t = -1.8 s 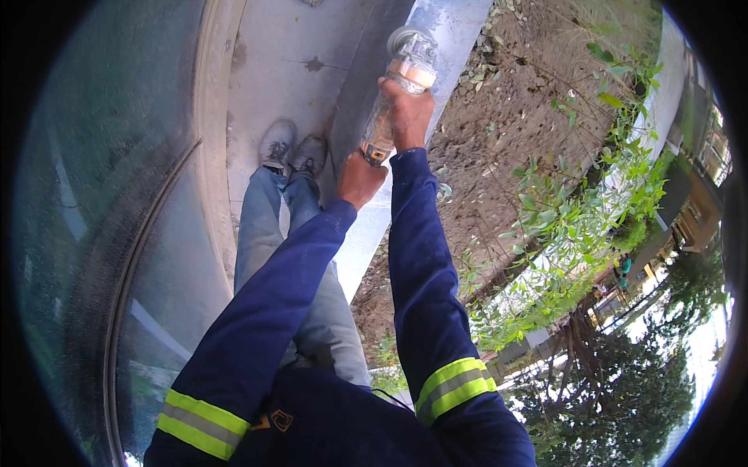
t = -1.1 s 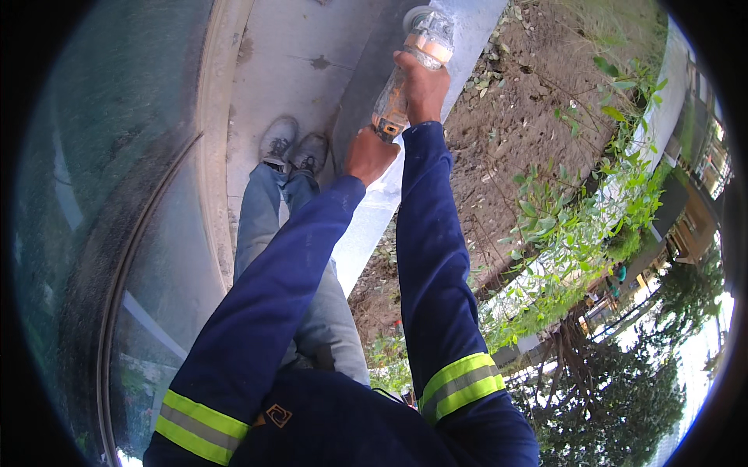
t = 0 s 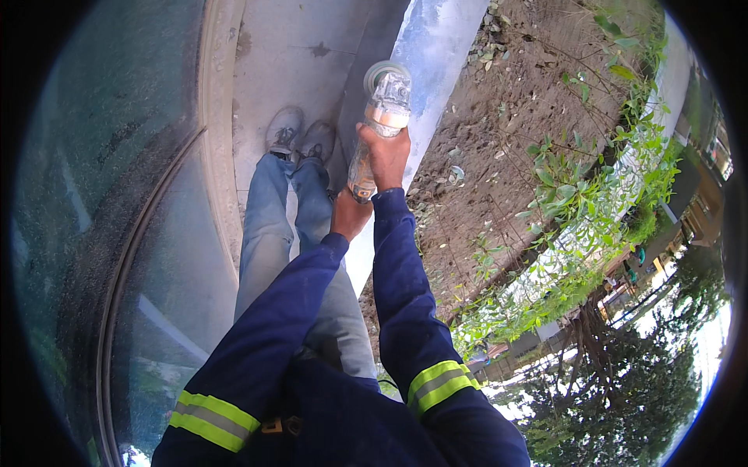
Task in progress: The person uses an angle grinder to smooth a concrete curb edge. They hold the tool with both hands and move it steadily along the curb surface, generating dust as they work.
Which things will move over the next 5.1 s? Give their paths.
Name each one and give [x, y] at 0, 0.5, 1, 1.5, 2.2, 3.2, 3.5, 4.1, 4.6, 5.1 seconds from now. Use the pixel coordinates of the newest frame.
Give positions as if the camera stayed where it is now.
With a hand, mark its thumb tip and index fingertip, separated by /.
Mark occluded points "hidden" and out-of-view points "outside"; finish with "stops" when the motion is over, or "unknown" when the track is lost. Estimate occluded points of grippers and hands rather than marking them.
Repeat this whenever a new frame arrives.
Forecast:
dusty orange and gray angle grinder: [378, 131] [401, 117] [391, 106] [391, 105] [383, 115] [387, 116] [409, 101] [396, 107] [389, 123] [399, 128]
left hand: [373, 196]/[361, 187] [384, 179]/[374, 169] [381, 176]/[375, 165] [381, 177]/[373, 164] [375, 183]/[369, 172] [381, 177]/[373, 171] [388, 170]/[379, 160] [381, 175]/[375, 163] [382, 184]/[373, 177] [384, 190]/[377, 178]
right hand: [364, 126]/[383, 119] [392, 104]/[408, 99] [380, 94]/[398, 91] [378, 94]/[396, 87] [370, 107]/[393, 104] [374, 105]/[396, 101] [398, 88]/[413, 83] [385, 96]/[405, 92] [378, 113]/[398, 106] [386, 118]/[404, 111]

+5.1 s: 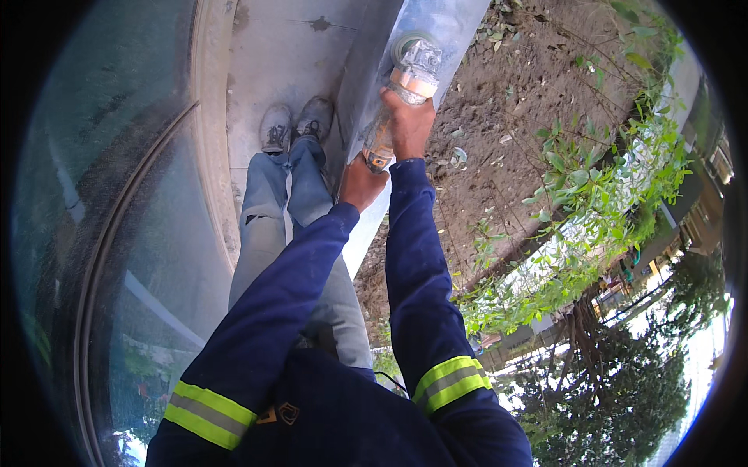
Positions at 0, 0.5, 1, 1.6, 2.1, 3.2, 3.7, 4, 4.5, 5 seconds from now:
dusty orange and gray angle grinder: [400, 102] [384, 137] [386, 123] [372, 123] [382, 118] [368, 132] [374, 127] [368, 137] [380, 131] [379, 115]
left hand: [382, 167]/[374, 154] [360, 197]/[355, 184] [359, 183]/[355, 172] [354, 185]/[352, 176] [367, 182]/[362, 172] [354, 195]/[348, 184] [362, 190]/[357, 178] [353, 199]/[346, 188] [362, 193]/[357, 182] [372, 180]/[363, 172]
right hand: [387, 90]/[406, 84] [371, 127]/[390, 121] [374, 112]/[391, 106] [358, 114]/[379, 109] [367, 109]/[386, 100] [351, 126]/[370, 117] [358, 120]/[377, 111] [352, 132]/[370, 124] [365, 122]/[382, 114] [365, 108]/[383, 101]

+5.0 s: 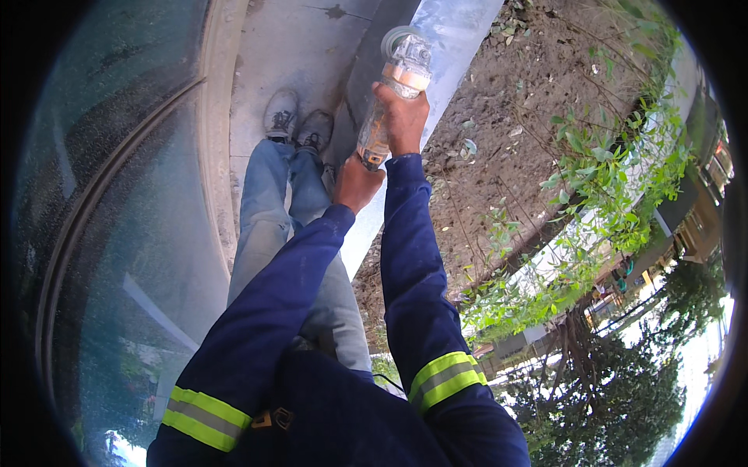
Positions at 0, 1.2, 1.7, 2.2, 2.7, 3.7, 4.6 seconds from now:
dusty orange and gray angle grinder: [392, 97] [384, 117] [399, 88] [375, 116] [394, 132] [388, 116] [390, 105]
left hand: [381, 165]/[371, 157] [373, 184]/[366, 171] [381, 159]/[372, 149] [359, 184]/[353, 173] [370, 198]/[361, 184] [366, 182]/[362, 169] [369, 170]/[367, 163]
right hand: [380, 86]/[397, 82] [371, 108]/[390, 102] [389, 74]/[403, 70] [362, 108]/[380, 101] [383, 120]/[399, 114] [376, 105]/[393, 99] [378, 93]/[396, 90]

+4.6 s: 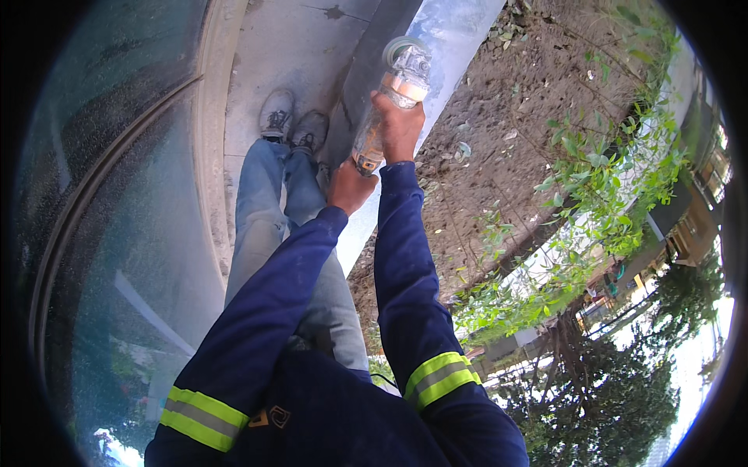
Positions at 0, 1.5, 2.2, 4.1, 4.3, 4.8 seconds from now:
dusty orange and gray angle grinder: [389, 106] [395, 103] [393, 99] [409, 97] [404, 98] [407, 93]
left hand: [366, 172]/[363, 165] [372, 169]/[366, 159] [371, 167]/[367, 157] [382, 163]/[372, 153] stops
right hand: [378, 95]/[395, 91] [385, 89]/[401, 85] [382, 87]/[401, 84] [400, 81]/[414, 77] stops

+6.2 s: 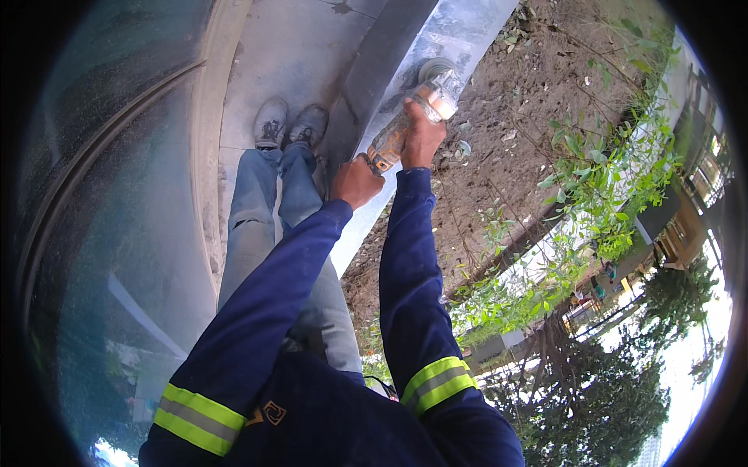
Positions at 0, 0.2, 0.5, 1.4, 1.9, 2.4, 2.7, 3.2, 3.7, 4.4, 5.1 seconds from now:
dusty orange and gray angle grinder: [411, 116] [395, 117] [389, 108] [374, 129] [395, 103] [383, 123] [386, 109] [374, 127] [395, 112] [390, 120] [390, 106]
left hand: [374, 175]/[365, 166] [367, 181]/[360, 171] [360, 172]/[356, 166] [352, 195]/[346, 182] [371, 169]/[362, 159] [362, 185]/[358, 174] [361, 176]/[356, 167] [353, 192]/[347, 180] [369, 177]/[360, 168] [361, 181]/[357, 174] [365, 170]/[360, 163]
right hand: [407, 100]/[418, 96] [387, 105]/[401, 100] [379, 94]/[395, 91] [364, 121]/[380, 114] [388, 91]/[401, 85] [374, 112]/[389, 106] [376, 99]/[393, 93] [366, 117]/[382, 110] [385, 101]/[399, 94] [382, 110]/[397, 104] [382, 93]/[398, 88]

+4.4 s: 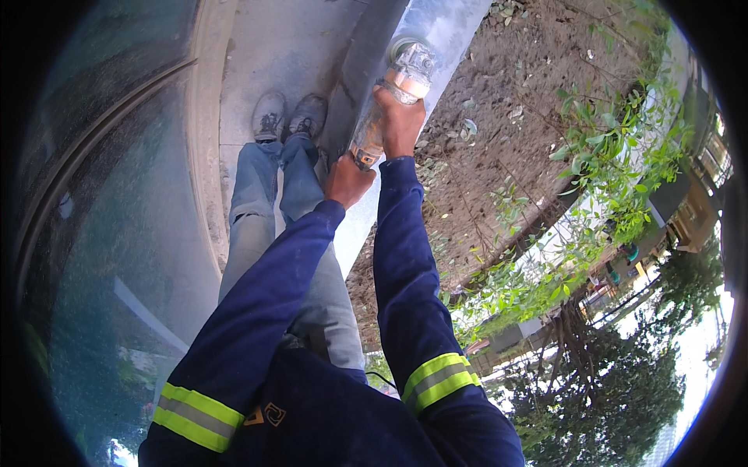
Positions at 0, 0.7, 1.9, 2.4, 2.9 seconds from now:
dusty orange and gray angle grinder: [390, 102] [389, 86] [374, 110] [391, 92] [396, 90]
left hand: [364, 167]/[360, 160] [368, 155]/[363, 148] [354, 174]/[349, 168] [362, 159]/[357, 152] [374, 158]/[364, 146]
right hand: [379, 89]/[396, 83] [378, 72]/[396, 67] [363, 99]/[382, 96] [379, 77]/[395, 72] [388, 78]/[403, 73]

